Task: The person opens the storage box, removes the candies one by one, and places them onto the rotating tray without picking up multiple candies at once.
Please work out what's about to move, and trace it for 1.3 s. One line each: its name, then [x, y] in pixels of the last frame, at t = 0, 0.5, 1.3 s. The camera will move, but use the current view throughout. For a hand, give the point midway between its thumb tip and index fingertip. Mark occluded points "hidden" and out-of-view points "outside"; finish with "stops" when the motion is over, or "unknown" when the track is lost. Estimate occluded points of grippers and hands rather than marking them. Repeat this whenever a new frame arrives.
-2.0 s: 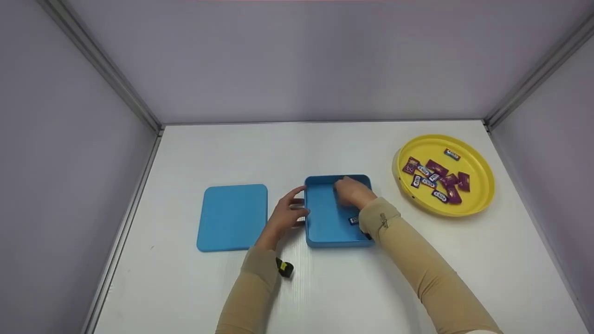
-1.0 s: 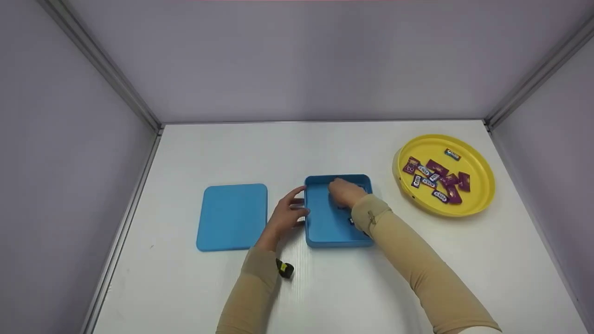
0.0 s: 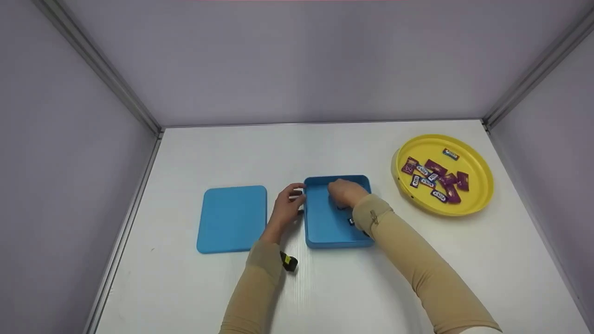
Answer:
small blue-and-white wrapped candy: hidden [343, 193] [401, 178]
right hand: [334, 200] [338, 192] [397, 178]

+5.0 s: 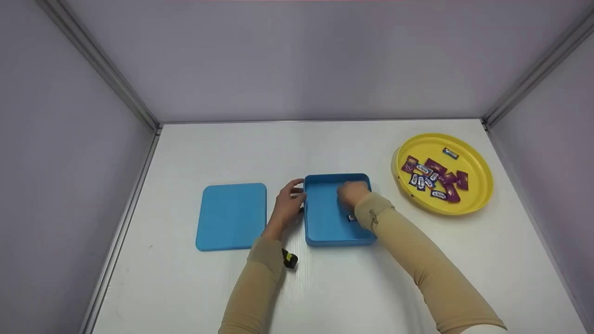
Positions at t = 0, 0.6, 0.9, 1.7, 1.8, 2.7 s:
small dark blue wrapped candy: [353, 218] [344, 205] [344, 206] [346, 206] [346, 205] [373, 186]
right hand: [347, 203] [339, 197] [339, 197] [341, 200] [342, 202] [369, 182]

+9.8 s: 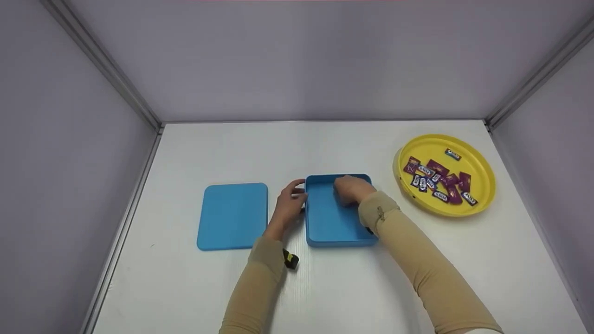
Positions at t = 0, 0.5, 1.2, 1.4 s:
small blue wrapped candy with a red end: hidden hidden [378, 180] [396, 176]
right hand: [341, 198] [343, 196] [375, 178] [394, 173]

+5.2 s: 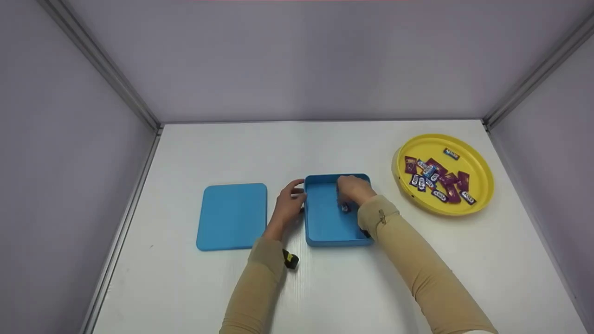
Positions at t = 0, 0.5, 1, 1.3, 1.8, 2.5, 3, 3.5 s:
small red-and-blue wrapped candy: [345, 207] [345, 208] [346, 209] [346, 207] [340, 201] [332, 193] [339, 188] [368, 181]
right hand: [340, 199] [341, 199] [341, 199] [342, 201] [339, 198] [332, 193] [339, 190] [366, 179]

